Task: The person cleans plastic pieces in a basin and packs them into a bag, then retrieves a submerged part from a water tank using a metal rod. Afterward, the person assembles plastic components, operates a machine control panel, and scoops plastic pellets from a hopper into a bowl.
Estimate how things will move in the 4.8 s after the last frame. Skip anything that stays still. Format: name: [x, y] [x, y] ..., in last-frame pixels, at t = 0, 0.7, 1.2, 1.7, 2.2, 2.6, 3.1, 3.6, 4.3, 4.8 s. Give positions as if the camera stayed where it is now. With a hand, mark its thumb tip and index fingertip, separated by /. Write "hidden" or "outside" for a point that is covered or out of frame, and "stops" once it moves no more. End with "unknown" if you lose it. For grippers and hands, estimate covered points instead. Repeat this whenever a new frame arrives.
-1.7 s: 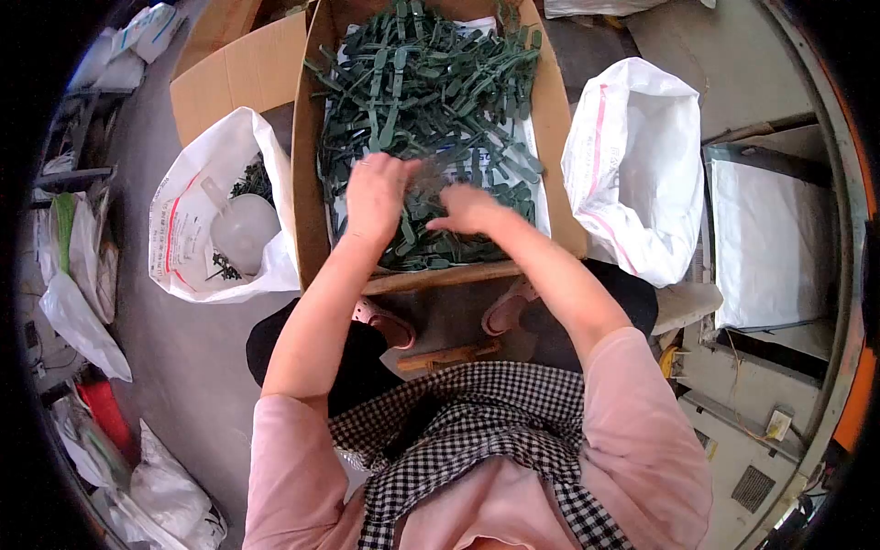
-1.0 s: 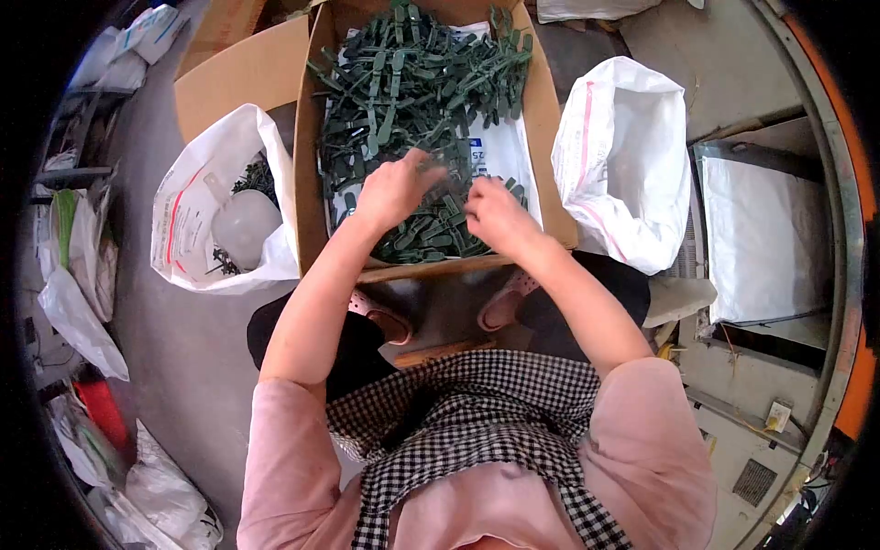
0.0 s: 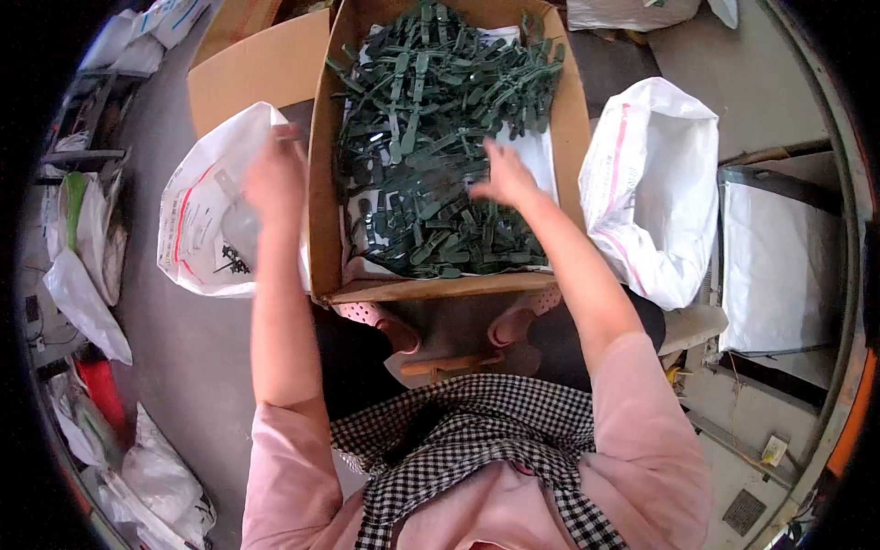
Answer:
green plastic sprue: [461, 162] [482, 188] [467, 212] hidden hidden hidden hidden hidden hidden hidden
green plastic sprue: hidden hidden hidden [464, 167] [488, 191] [486, 216] hidden hidden hidden hidden
left hand: [298, 142]/[286, 146] [455, 199]/[451, 194] [451, 188]/[462, 193] [382, 144]/[390, 130] [492, 202]/[469, 171] [461, 185]/[477, 203] [253, 154]/[241, 146] [433, 169]/[424, 146] [420, 199]/[408, 191] [463, 193]/[436, 179]
right hand: [477, 196]/[486, 151] [472, 216]/[498, 182] [453, 244]/[467, 194] [466, 181]/[497, 161] [507, 230]/[515, 186] [476, 237]/[483, 168] [466, 190]/[482, 164] [478, 169]/[478, 167] [492, 184]/[502, 151] [499, 158]/[502, 154]

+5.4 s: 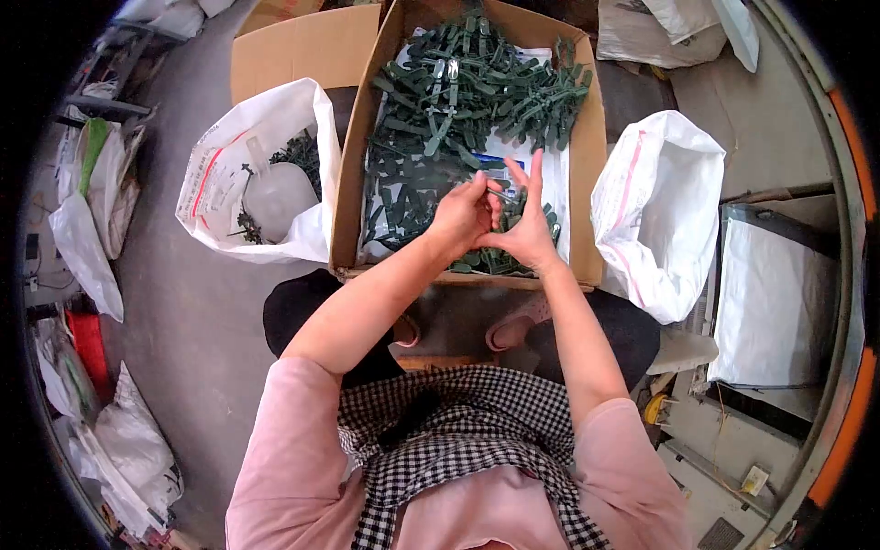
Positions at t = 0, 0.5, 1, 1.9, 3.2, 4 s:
green plastic sprue: hidden [476, 174] [470, 178] [484, 199] hidden hidden
green plastic sprue: hidden hidden hidden hidden [462, 181] [503, 210]
left hand: [481, 169]/[499, 189] [458, 144]/[456, 150] [413, 150]/[402, 153] [470, 169]/[473, 186] [302, 148]/[291, 131] [501, 210]/[504, 196]
right hand: [474, 245]/[526, 155] [491, 196]/[500, 181] [484, 206]/[514, 173] [475, 249]/[481, 179] [477, 204]/[486, 169] [490, 233]/[513, 169]

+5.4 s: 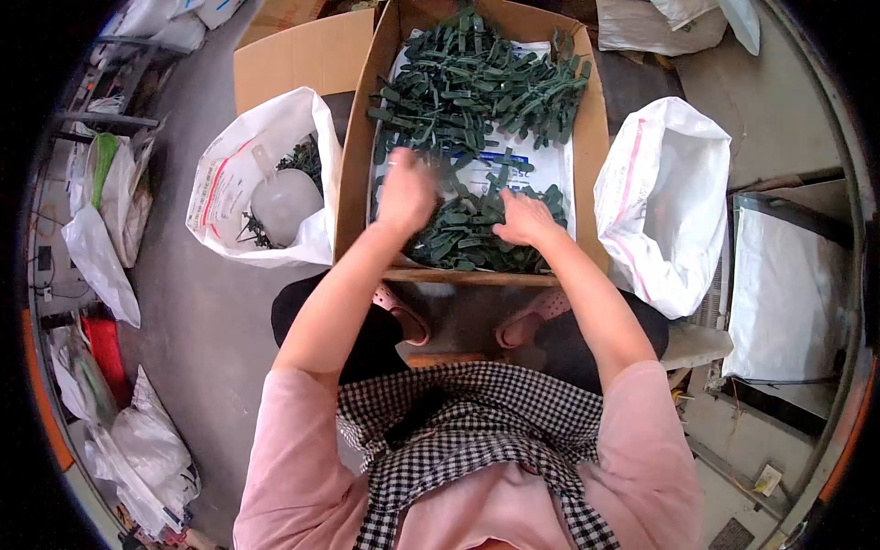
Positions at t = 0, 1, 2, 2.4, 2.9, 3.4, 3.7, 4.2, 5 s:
green plastic sprue: [467, 190] [494, 206] hidden hidden hidden hidden hidden hidden hidden
green plastic sprue: hidden hidden [444, 185] [487, 204] hidden hidden hidden hidden hidden
green plastic sprue: hidden hidden hidden hidden [466, 159] [479, 187] [494, 209] hidden hidden
green plastic sprue: hidden hidden hidden hidden hidden hidden hidden [434, 168] [495, 194]
left hand: [426, 180]/[423, 177] [468, 179]/[479, 196] [445, 177]/[414, 187] [469, 158]/[474, 175] [403, 153]/[401, 158] [468, 181]/[432, 158] [475, 167]/[487, 183] [367, 129]/[354, 134] [488, 172]/[493, 179]
right hand: [489, 227]/[508, 191] [486, 232]/[511, 149] [457, 194]/[450, 178] [473, 242]/[483, 162] [455, 187]/[476, 154] [491, 201]/[496, 182] [484, 240]/[501, 156] [434, 182]/[464, 145] [488, 219]/[505, 159]

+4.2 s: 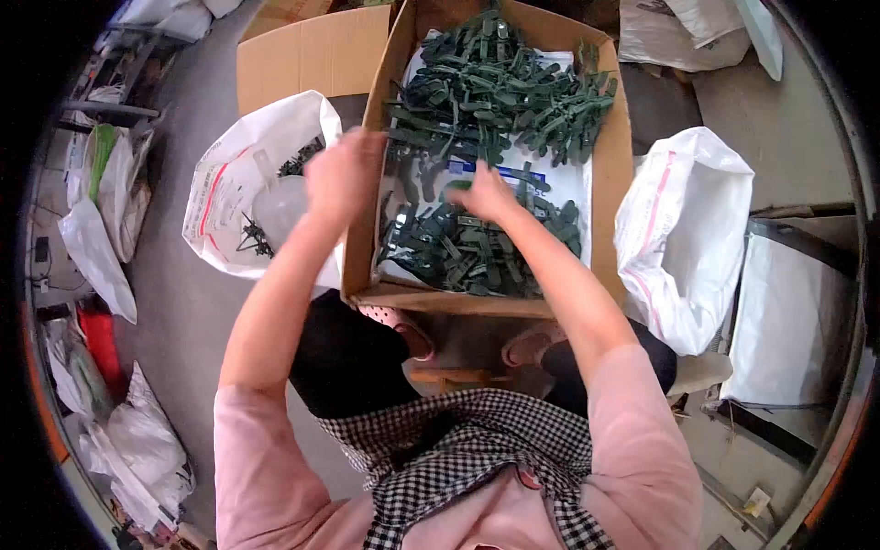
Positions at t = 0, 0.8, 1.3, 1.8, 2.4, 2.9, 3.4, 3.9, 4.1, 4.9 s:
green plastic sprue: [451, 186] [521, 228] hidden hidden hidden hidden hidden hidden hidden hidden
green plastic sprue: hidden hidden [434, 192] [467, 212] hidden hidden hidden hidden hidden hidden
green plastic sprue: hidden hidden hidden hidden hidden [436, 157] [507, 227] [482, 207] [504, 203] [521, 214]
left hand: [383, 146]/[368, 150] [516, 205]/[520, 212] [385, 132]/[377, 145] [458, 195]/[434, 186] [414, 178]/[404, 169] [427, 175]/[422, 153] [489, 192]/[505, 206] [476, 174]/[480, 184] [459, 159]/[456, 157] [499, 178]/[510, 186]
right hand: [450, 202]/[483, 162] [511, 253]/[535, 191] [435, 205]/[461, 177] [480, 244]/[493, 206] [492, 246]/[491, 202] [455, 153]/[452, 152] [496, 259]/[491, 196] [485, 226]/[481, 211] [516, 221]/[521, 200] [497, 230]/[500, 168]

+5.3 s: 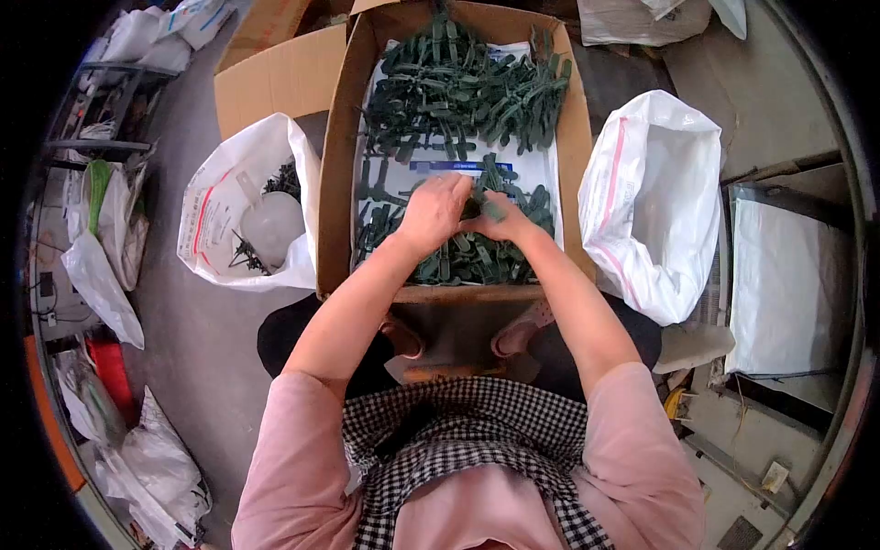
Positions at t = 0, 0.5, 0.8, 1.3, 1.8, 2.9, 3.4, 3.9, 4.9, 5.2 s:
bunch of green plastic pieces: hidden hidden hidden hidden hidden [467, 229] [475, 218] [488, 201] [636, 212] hidden
bunch of green plastic pieces: hidden hidden hidden hidden hidden hidden hidden hidden [532, 252] [465, 244]
green plastic sprue: [478, 206] [463, 196] [454, 208] [263, 182] hidden hidden hidden hidden hidden hidden
green plastic sprue: [374, 188] [374, 188] [374, 188] [361, 179] [399, 186] [289, 160] hidden hidden hidden hidden
left hand: [465, 188]/[458, 186] [434, 170]/[440, 179] [447, 182]/[446, 185] [274, 182]/[266, 172] [402, 191]/[403, 167] [294, 172]/[289, 175] [444, 216]/[405, 206] [486, 183]/[458, 178] [580, 182]/[573, 175] [413, 227]/[389, 220]
right hand: [466, 228]/[480, 204] [445, 221]/[485, 162] [453, 214]/[473, 157] [370, 173]/[382, 155] [401, 176]/[404, 177] [512, 212]/[520, 193] [496, 206]/[529, 191] [492, 185]/[504, 181] [652, 174]/[655, 147] [508, 191]/[528, 183]

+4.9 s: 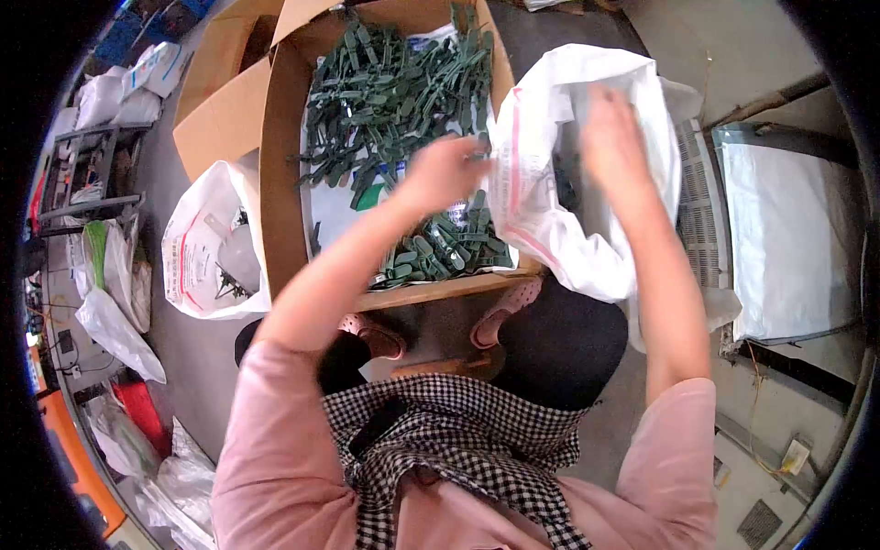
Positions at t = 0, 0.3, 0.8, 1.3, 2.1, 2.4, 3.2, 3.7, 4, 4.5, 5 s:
pile of green plastic sprues: [393, 99] [393, 99] [393, 99] [393, 99] [393, 99] [393, 99] [395, 99] [394, 154] [382, 172] [380, 207] hidden
bunch of green plastic pieces: [443, 247] [414, 243] [428, 256] [421, 253] [494, 149] [665, 169] hidden hidden hidden hidden hidden
left hand: [483, 161]/[479, 155] [367, 234]/[348, 231] [426, 229]/[410, 234] [414, 233]/[410, 249] [482, 78]/[498, 107] [674, 116]/[627, 107] [365, 93]/[349, 88] [358, 166]/[354, 152] [310, 207]/[306, 204] [256, 227]/[280, 212] [815, 415]/[804, 391]
right hand: [576, 130]/[575, 99] [449, 181]/[470, 168] [433, 216]/[447, 223] [431, 219]/[441, 236] [512, 84]/[486, 101] [671, 120]/[645, 120] [451, 114]/[456, 94] [393, 143]/[404, 120] [406, 212]/[422, 198] unknown

